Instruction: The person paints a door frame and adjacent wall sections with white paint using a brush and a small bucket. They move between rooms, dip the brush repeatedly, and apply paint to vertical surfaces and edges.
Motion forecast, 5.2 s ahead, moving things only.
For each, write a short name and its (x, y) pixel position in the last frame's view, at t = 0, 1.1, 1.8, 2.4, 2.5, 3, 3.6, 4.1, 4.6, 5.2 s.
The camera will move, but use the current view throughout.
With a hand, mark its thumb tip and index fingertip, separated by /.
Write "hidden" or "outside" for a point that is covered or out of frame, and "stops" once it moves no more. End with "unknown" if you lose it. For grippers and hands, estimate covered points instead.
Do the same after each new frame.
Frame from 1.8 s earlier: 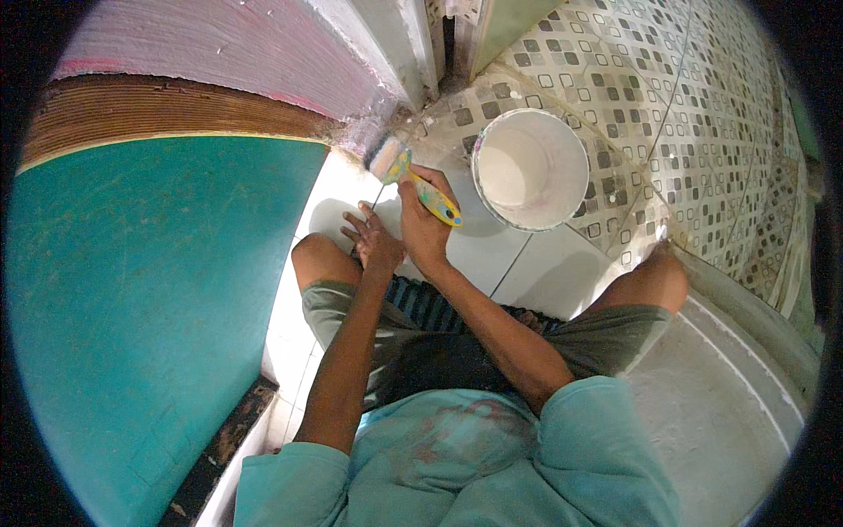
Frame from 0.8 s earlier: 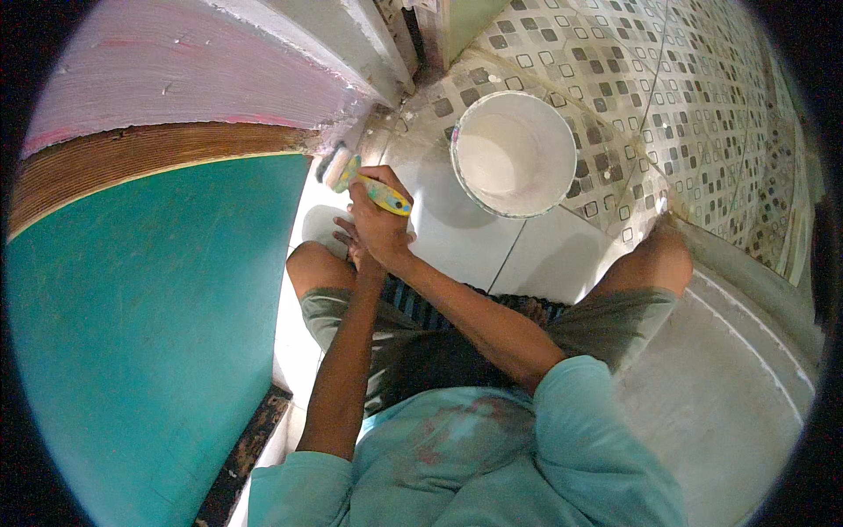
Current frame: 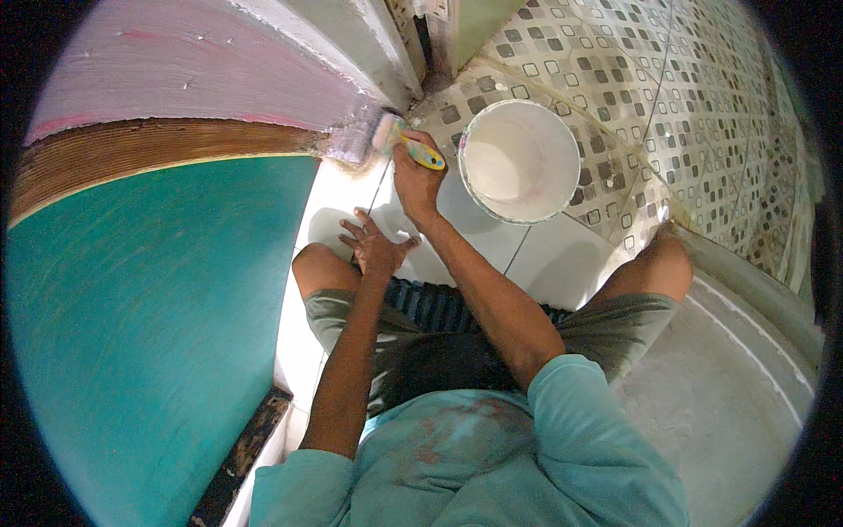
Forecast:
yellow-handled paintbrush: (406, 141) (425, 123) (402, 142) (353, 142) (371, 151) (337, 112) (368, 69) hidden (396, 99) hidden
left hand: (417, 243)/(353, 211) (294, 254)/(288, 246) (397, 358)/(383, 355) (403, 360)/(390, 363) (398, 357)/(387, 361) (399, 356)/(392, 362) (393, 357)/(390, 358) (395, 352)/(395, 360) (394, 355)/(394, 363) (396, 352)/(389, 353)
right hand: (399, 144)/(403, 137) (416, 122)/(420, 106) (394, 155)/(394, 131) (352, 151)/(334, 128) (372, 165)/(358, 143) (344, 142)/(326, 102) (346, 70)/(354, 51) unknown

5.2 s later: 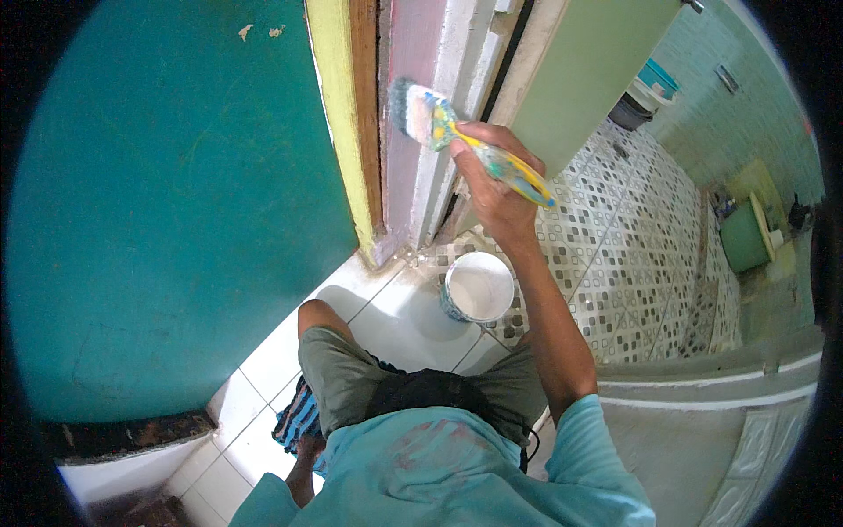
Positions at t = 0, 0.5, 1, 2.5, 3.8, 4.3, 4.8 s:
yellow-handled paintbrush: (464, 137) (455, 139) (461, 146) (445, 208) (445, 248) (551, 255) (553, 303)
left hand: (324, 440)/(316, 442) (330, 441)/(317, 440) (329, 441)/(317, 443) (329, 444)/(321, 439) (274, 382)/(270, 380) (445, 312)/(430, 304) (463, 310)/(453, 297)
right hand: (457, 146)/(460, 130) (449, 146)/(453, 134) (455, 151)/(458, 139) (442, 204)/(445, 201) (443, 241)/(443, 236) (560, 257)/(555, 251) (562, 305)/(556, 301)

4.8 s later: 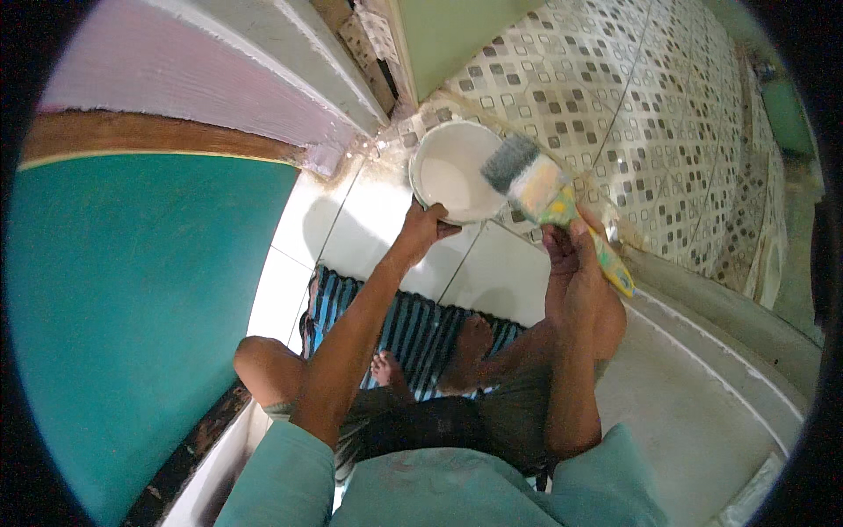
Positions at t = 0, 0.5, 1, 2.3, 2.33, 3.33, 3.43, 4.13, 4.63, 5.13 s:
yellow-handled paintbrush: (564, 211) (553, 341) hidden hidden hidden hidden hidden hidden hidden hidden
small white paint bucket: (460, 173) (457, 220) hidden hidden hidden hidden hidden hidden hidden hidden
left hand: (444, 207)/(433, 187) (412, 271)/(405, 235) outside unknown
right hand: (578, 218)/(570, 203) (550, 355)/(562, 333) unknown

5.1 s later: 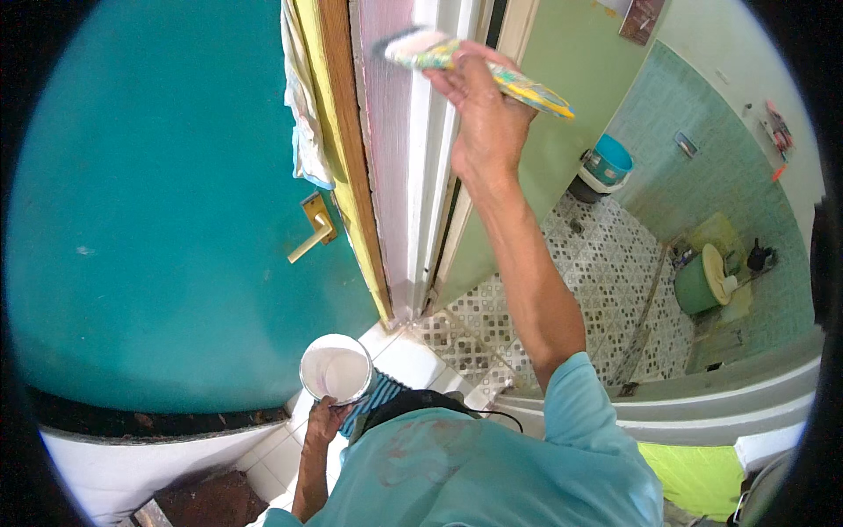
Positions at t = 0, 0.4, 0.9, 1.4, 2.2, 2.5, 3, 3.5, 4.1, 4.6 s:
yellow-handled paintbrush: (468, 63) (436, 211) (482, 1) outside hidden hidden hidden hidden (464, 8) (428, 253)
small white paint bucket: (336, 370) (334, 366) (342, 366) (339, 361) (339, 343) (334, 323) (328, 326) (323, 330) (335, 336) hidden
left hand: (334, 398)/(338, 390) (330, 394)/(337, 386) (341, 393)/(345, 389) (335, 388)/(342, 381) (328, 337)/(335, 331) (326, 323)/(333, 317) (319, 313)/(327, 308) (323, 322)/(331, 318) (326, 323)/(333, 320) (331, 320)/(339, 317)
right hand: (463, 59)/(465, 46) (435, 204)/(438, 195) outside outside unknown

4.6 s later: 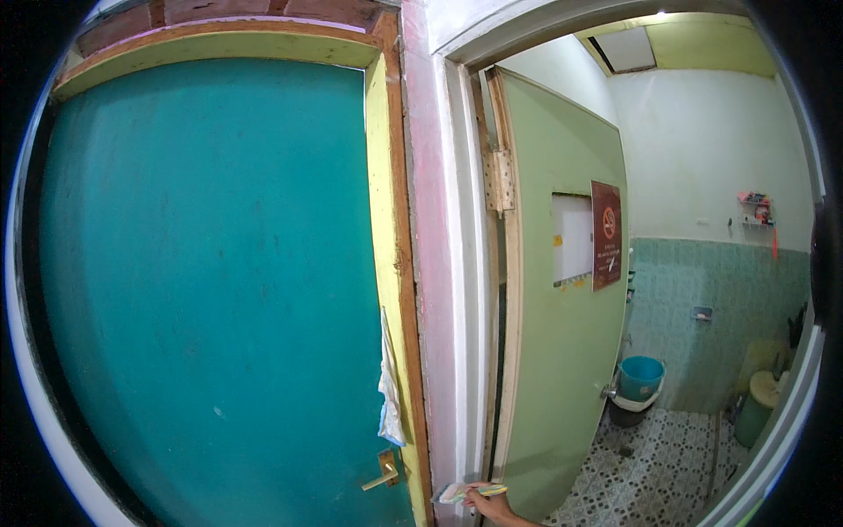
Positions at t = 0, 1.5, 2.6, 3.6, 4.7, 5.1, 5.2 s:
yellow-handled paintbrush: (470, 491) outside outside outside (477, 34) outside outside
right hand: (466, 491)/(466, 487) outside outside outside/(434, 525) (476, 34)/(479, 29) outside outside

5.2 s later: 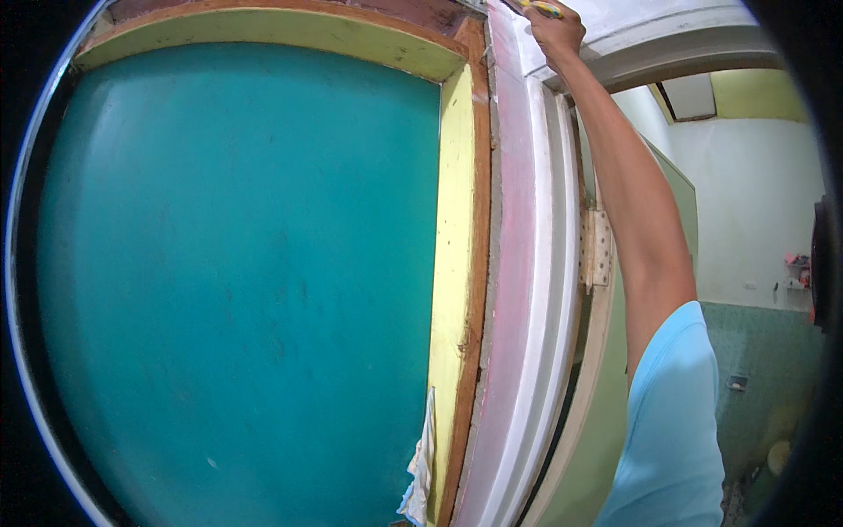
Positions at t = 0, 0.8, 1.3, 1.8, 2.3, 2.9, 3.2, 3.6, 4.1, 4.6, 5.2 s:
yellow-handled paintbrush: (533, 5) (534, 1) (538, 61) (527, 33) (545, 31) (573, 216) (554, 155) (507, 497) outside hidden hidden
right hand: (528, 5)/outside (525, 1)/outside (537, 61)/(534, 50) (529, 36)/(529, 35) (539, 36)/(543, 32) (580, 223)/(577, 205) (557, 167)/(556, 151) (512, 524)/(505, 507) outside unknown

